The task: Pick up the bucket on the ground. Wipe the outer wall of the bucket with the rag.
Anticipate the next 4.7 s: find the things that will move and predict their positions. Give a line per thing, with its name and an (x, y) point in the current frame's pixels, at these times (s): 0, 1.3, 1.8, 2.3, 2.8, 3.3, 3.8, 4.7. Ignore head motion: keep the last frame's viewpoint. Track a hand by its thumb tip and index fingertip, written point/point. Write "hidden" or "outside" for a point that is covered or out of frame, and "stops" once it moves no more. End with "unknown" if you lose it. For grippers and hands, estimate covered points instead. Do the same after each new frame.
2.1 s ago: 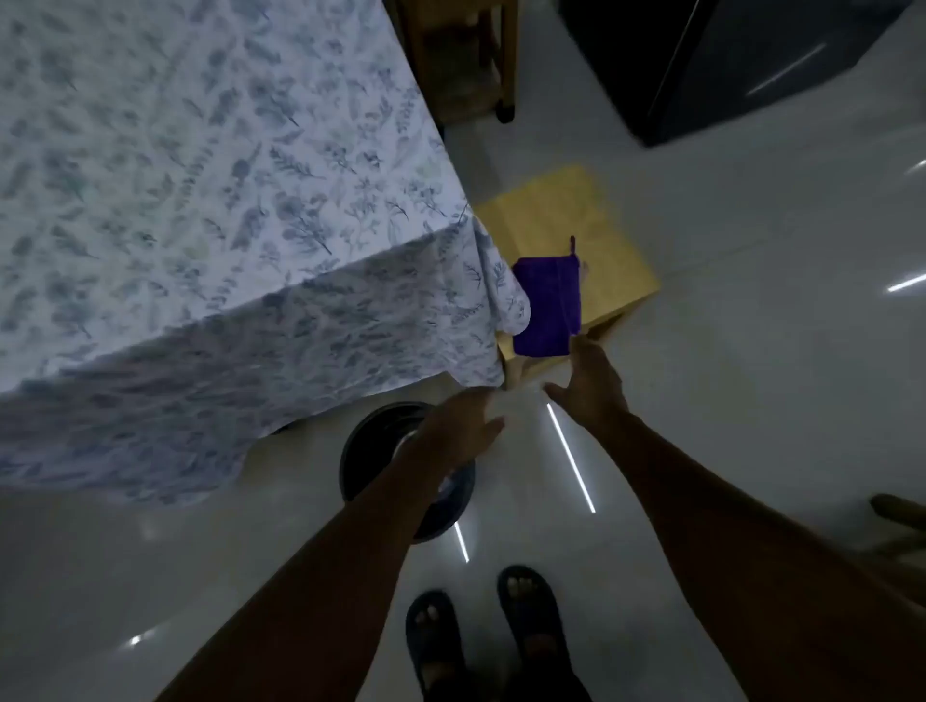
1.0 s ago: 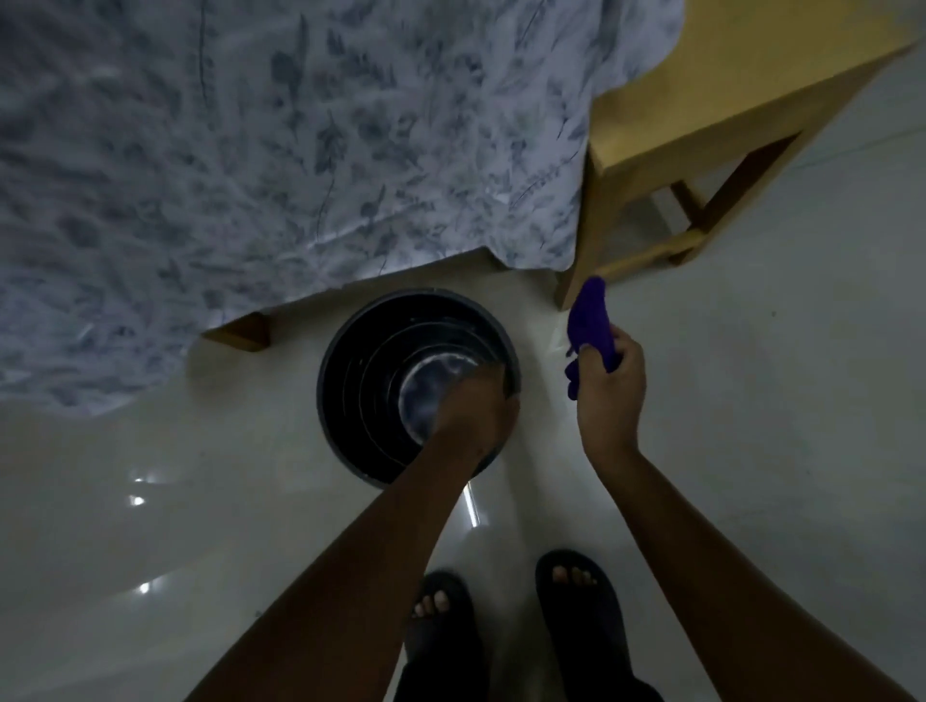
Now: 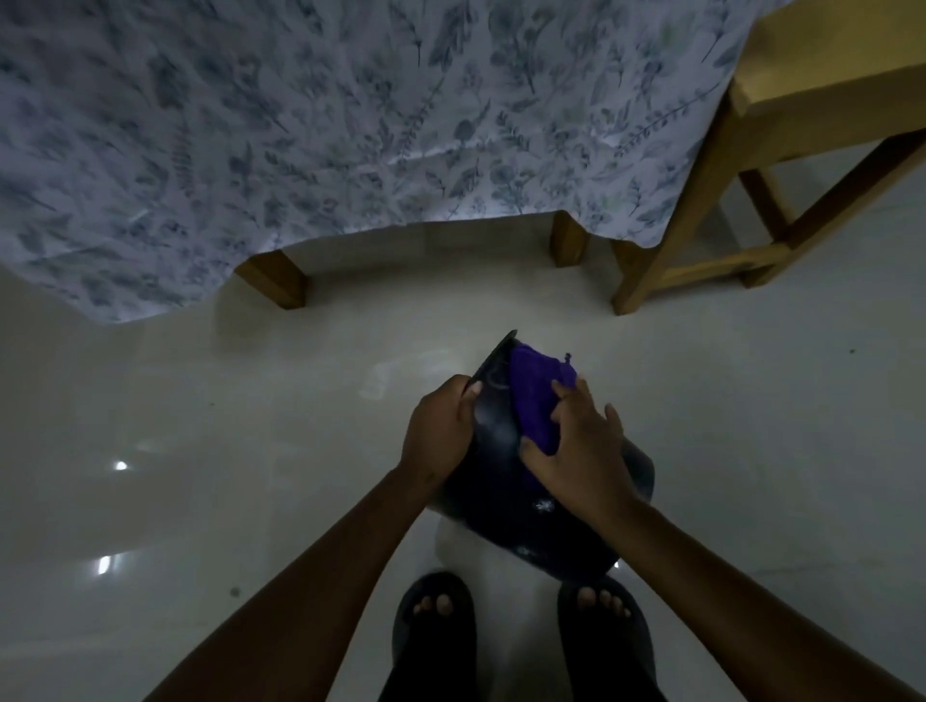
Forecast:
purple rag: (537, 391) (585, 447) (560, 451) (564, 461) (550, 442) (565, 441) (574, 424) (576, 422)
left hand: (473, 380)/(473, 409) (495, 374)/(482, 396) (503, 358)/(498, 377) (504, 377)/(492, 382) (501, 377)/(496, 384) (507, 371)/(495, 379) (506, 361)/(495, 370) (494, 362)/(487, 380)
right hand: (519, 441)/(546, 424) (550, 459)/(556, 413) (527, 450)/(530, 405) (529, 456)/(531, 412) (537, 411)/(532, 377) (530, 440)/(532, 393) (549, 407)/(555, 371) (556, 409)/(559, 376)

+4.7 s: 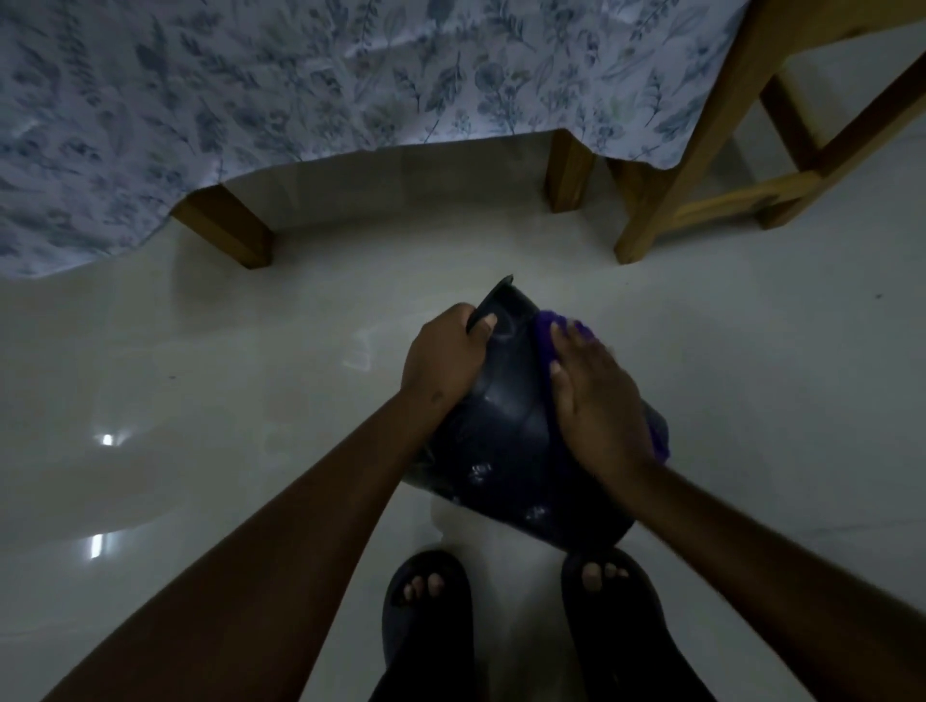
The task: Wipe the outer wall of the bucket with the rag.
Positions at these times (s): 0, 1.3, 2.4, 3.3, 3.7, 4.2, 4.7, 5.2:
purple rag: (586, 376) (585, 358) (555, 394) (542, 377) (553, 408) (556, 406) (561, 386) (556, 404)
black plastic bucket: (524, 426) (543, 394) (528, 380) (511, 408) (517, 404) stops
left hand: (486, 311)/(479, 333) (493, 303)/(484, 324) (478, 309)/(464, 328) (474, 299)/(463, 317) (463, 319)/(454, 345) (471, 303)/(464, 328) (469, 327)/(459, 343) (477, 306)/(466, 323)
right hand: (560, 364)/(563, 326) (579, 324)/(589, 293) (509, 407)/(519, 346) (523, 339)/(527, 299) (504, 407)/(512, 348) (507, 404)/(517, 346) (524, 362)/(541, 315) (509, 397)/(524, 341)

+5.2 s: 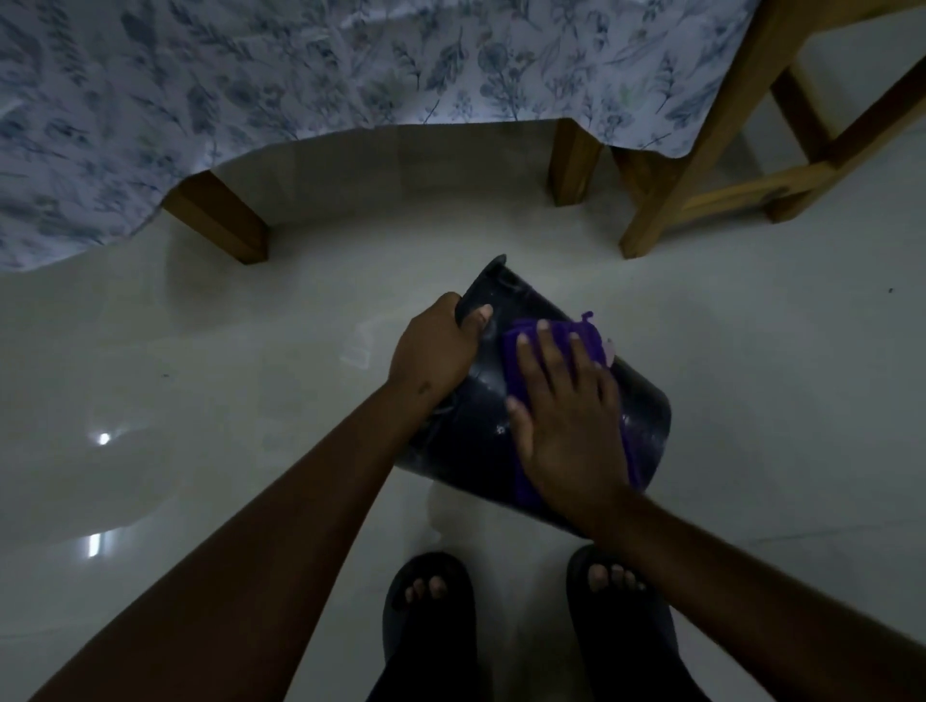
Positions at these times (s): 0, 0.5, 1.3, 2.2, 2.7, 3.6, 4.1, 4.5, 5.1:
purple rag: (564, 402) (577, 394) (564, 355) (564, 351) (561, 371) (571, 394) (558, 397) (556, 378) (559, 363)
left hand: (481, 300)/(470, 318) (468, 313)/(458, 345) (475, 297)/(471, 324) (477, 297)/(472, 327) (479, 288)/(470, 320) (477, 292)/(467, 322) (476, 301)/(471, 330) (484, 281)/(474, 313) (480, 295)/(478, 312)
right hand: (515, 395)/(530, 337) (527, 382)/(547, 328) (557, 319)/(574, 286) (563, 305)/(574, 275) (542, 346)/(553, 301) (523, 392)/(532, 335) (517, 406)/(512, 354) (536, 345)/(540, 302) (525, 342)/(538, 294)

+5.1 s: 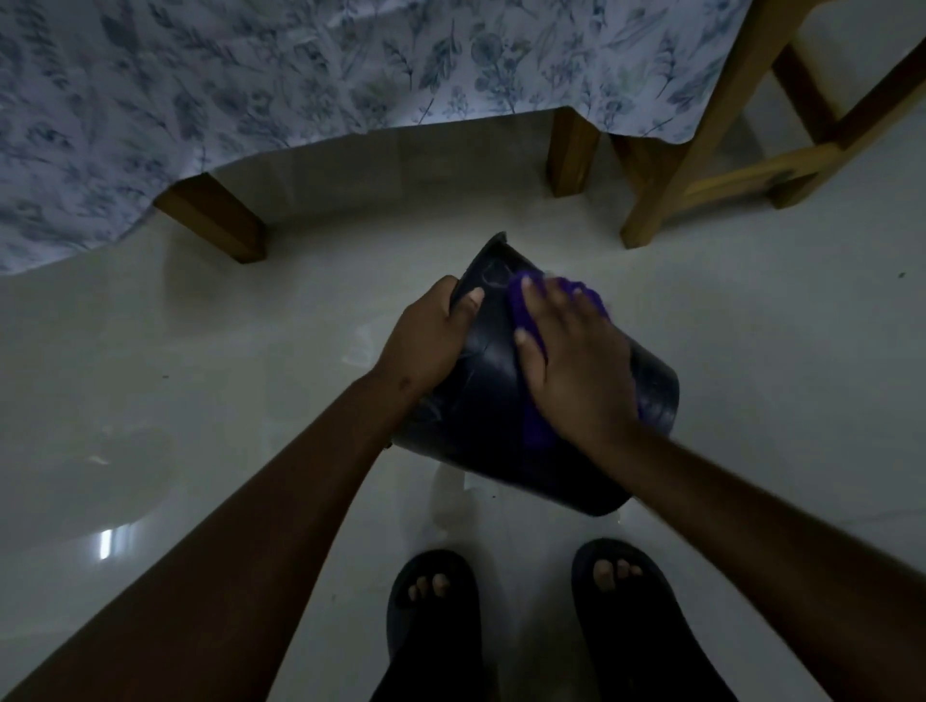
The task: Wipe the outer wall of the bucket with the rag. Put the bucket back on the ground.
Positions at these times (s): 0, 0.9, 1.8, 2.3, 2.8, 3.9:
purple rag: (558, 355) (557, 374) (578, 352) (627, 297) (619, 319) outside
black plastic bucket: (521, 386) (516, 389) (515, 396) (450, 256) (463, 284) (493, 263)
left hand: (476, 286)/(474, 304) (455, 298)/(454, 324) (472, 327)/(454, 338) (504, 352)/(502, 339) (547, 402)/(536, 370) (744, 28)/outside
right hand: (523, 333)/(536, 284) (512, 372)/(519, 310) (584, 305)/(575, 295) (661, 245)/(646, 219) (650, 259)/(640, 229) outside

